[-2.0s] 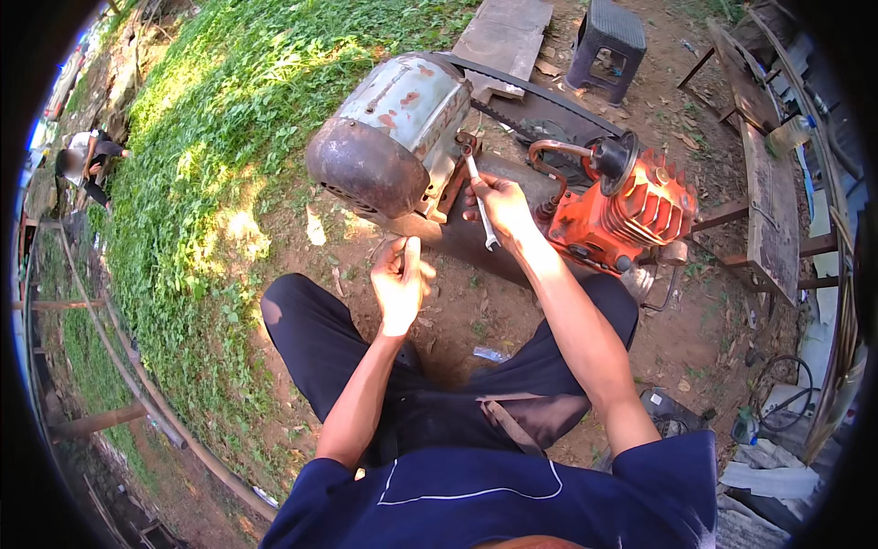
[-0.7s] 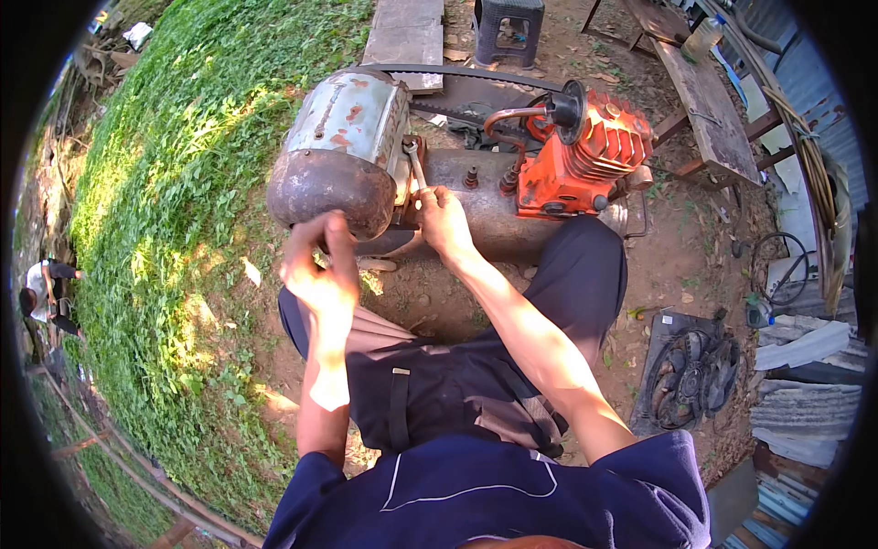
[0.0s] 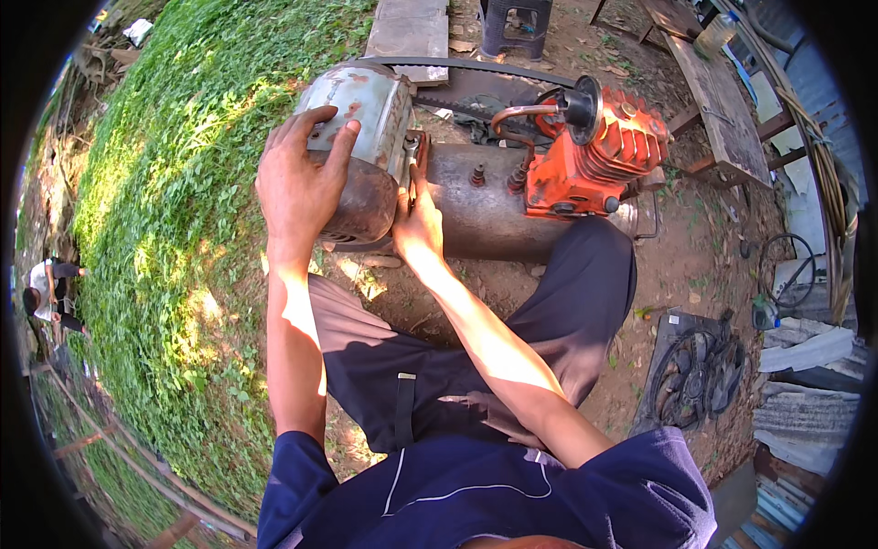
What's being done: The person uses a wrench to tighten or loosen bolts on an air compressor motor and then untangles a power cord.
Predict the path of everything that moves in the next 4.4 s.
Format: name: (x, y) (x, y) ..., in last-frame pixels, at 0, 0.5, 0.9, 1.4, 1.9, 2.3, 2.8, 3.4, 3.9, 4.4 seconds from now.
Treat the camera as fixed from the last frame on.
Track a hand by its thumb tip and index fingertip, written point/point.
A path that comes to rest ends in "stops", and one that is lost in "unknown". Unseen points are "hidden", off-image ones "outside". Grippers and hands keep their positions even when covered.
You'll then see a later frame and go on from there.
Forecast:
long silver combination wrench: (407, 174) (411, 174) (440, 161) (443, 171) (418, 172) (410, 168) (436, 167) (449, 169) (416, 176) (449, 152)
right hand: (401, 192)/(415, 168) (405, 179)/(415, 163) (437, 166)/(445, 163) (450, 180)/(451, 174) (420, 183)/(422, 173) (405, 186)/(413, 167) (444, 174)/(438, 164) (454, 177)/(454, 174) (413, 188)/(413, 179) (458, 158)/(456, 155)

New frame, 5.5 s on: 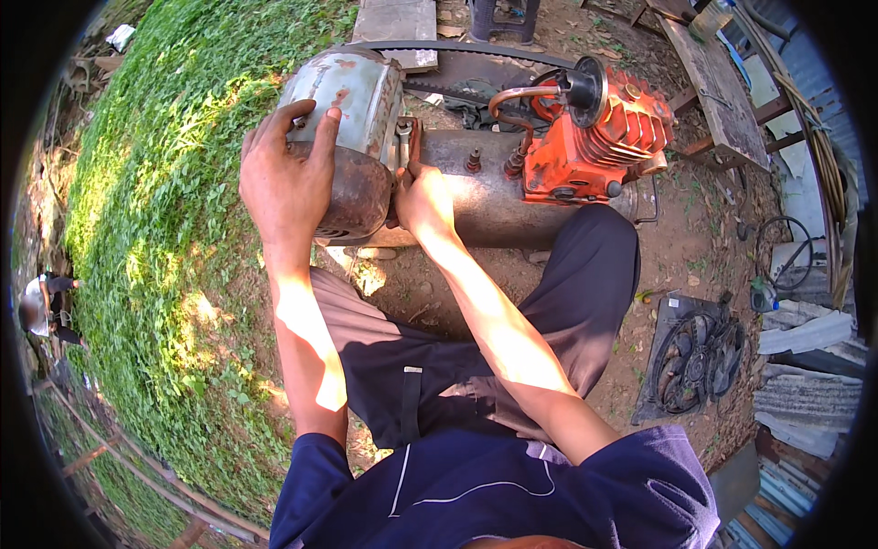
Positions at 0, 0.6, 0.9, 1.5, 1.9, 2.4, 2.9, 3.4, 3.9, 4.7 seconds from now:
long silver combination wrench: (403, 159) (436, 135) (447, 118) (408, 162) (402, 163) (453, 111) (430, 138) (429, 122) (410, 164) (431, 122)
right hand: (398, 170)/(400, 177) (446, 142)/(438, 131) (461, 125)/(455, 116) (405, 168)/(407, 169) (401, 160)/(399, 159) (465, 110)/(460, 102) (431, 143)/(437, 141) (437, 121)/(436, 117) (407, 171)/(411, 174) (434, 120)/(431, 115)

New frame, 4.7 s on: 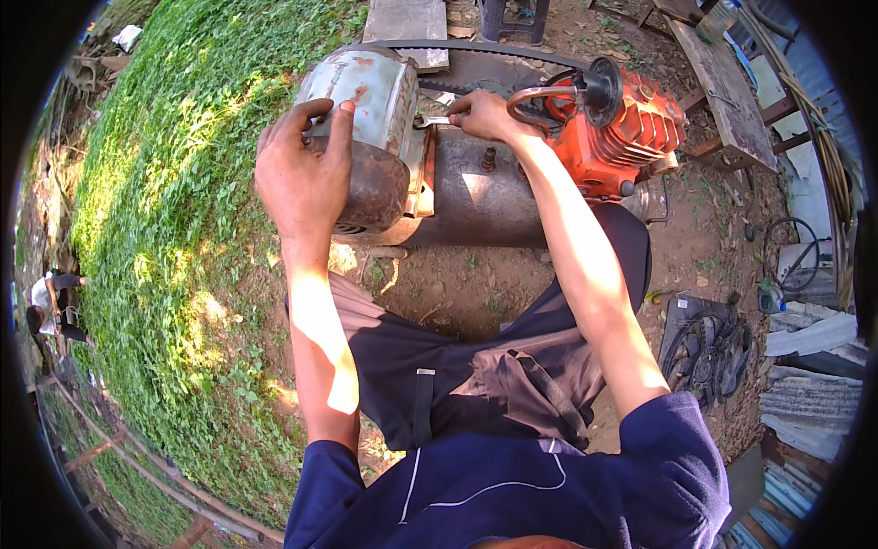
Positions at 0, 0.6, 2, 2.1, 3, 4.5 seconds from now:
long silver combination wrench: (447, 121) (440, 114) (729, 139) (728, 136) hidden hidden
short silver combination wrench: hidden hidden hidden hidden (770, 110) (456, 107)
left hand: (350, 108)/(324, 104) (352, 106)/(326, 100) (708, 120)/(690, 86) (698, 124)/(675, 95) (679, 161)/(682, 145) (356, 185)/(319, 151)
right hand: (451, 119)/(447, 114) (435, 113)/(449, 110) (730, 132)/(736, 122) (734, 131)/(738, 124) (766, 96)/(769, 90) (452, 121)/(468, 106)

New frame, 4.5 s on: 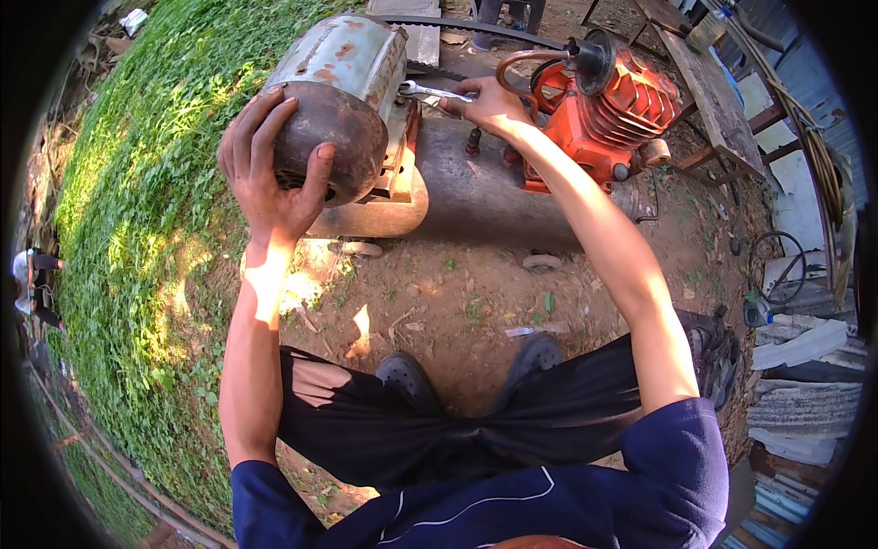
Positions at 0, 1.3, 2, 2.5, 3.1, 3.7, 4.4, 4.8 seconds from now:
short silver combination wrench: (442, 93) (413, 133) (434, 102) (437, 100) (437, 96) (430, 99) (430, 118) (435, 98)
right hand: (437, 105)/(454, 95) (407, 131)/(403, 146) (438, 95)/(452, 112) (441, 95)/(456, 110) (441, 86)/(457, 92) (425, 87)/(450, 95) (436, 124)/(433, 119) (446, 94)/(458, 93)

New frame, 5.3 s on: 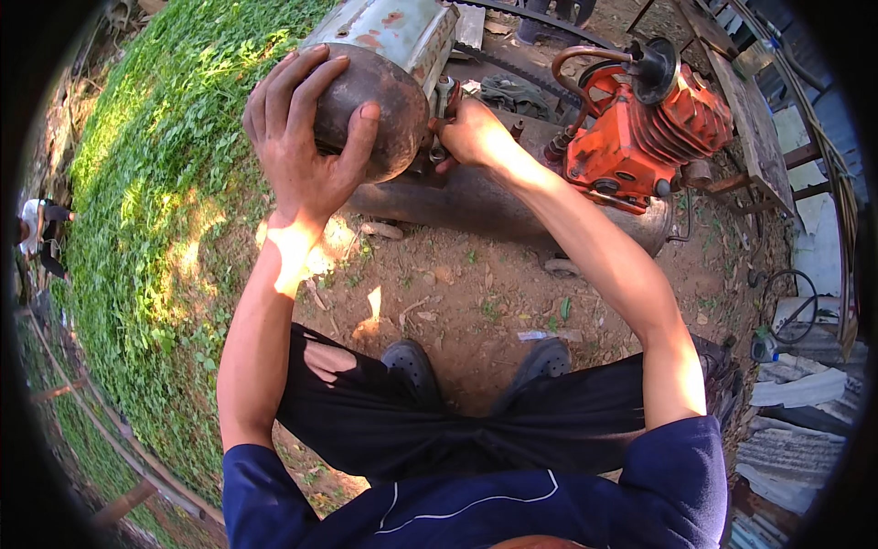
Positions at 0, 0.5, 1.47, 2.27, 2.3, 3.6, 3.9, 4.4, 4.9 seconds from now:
short silver combination wrench: (440, 117) (479, 81) (477, 82) (439, 129) (440, 128) (468, 75) (467, 77) (450, 105) (472, 96)
right hand: (431, 128)/(433, 127) (492, 84)/(497, 82) (485, 85)/(491, 81) (443, 163)/(447, 160) (444, 162)/(448, 160) (470, 52)/(486, 64) (465, 57)/(486, 71) (447, 134)/(452, 125) (478, 94)/(483, 89)

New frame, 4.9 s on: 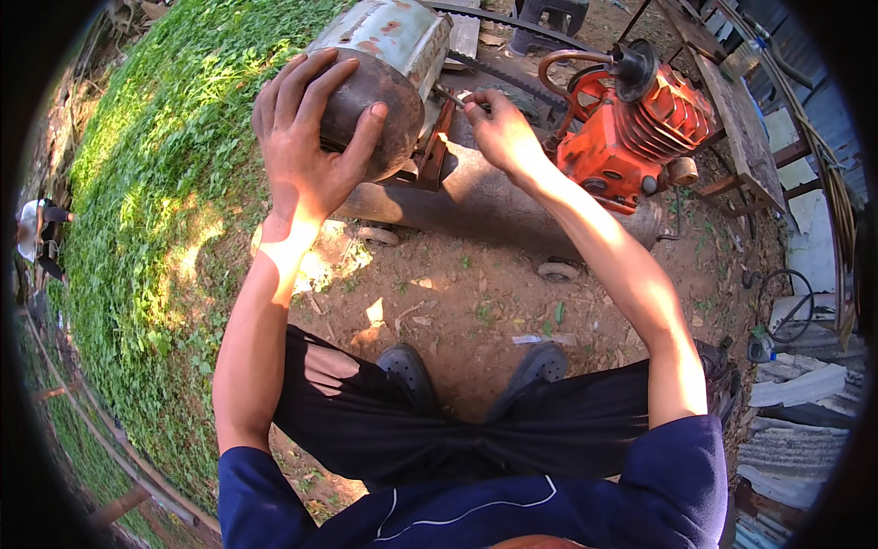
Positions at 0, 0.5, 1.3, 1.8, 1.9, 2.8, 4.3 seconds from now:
short silver combination wrench: (462, 104) (466, 96) (465, 93) (445, 110) (438, 109) (465, 90) (464, 96)
right hand: (468, 102)/(473, 98) (478, 91)/(488, 92) (473, 82)/(488, 88) (455, 145)/(464, 110) (441, 154)/(454, 112) (482, 94)/(483, 89) (476, 95)/(469, 90)

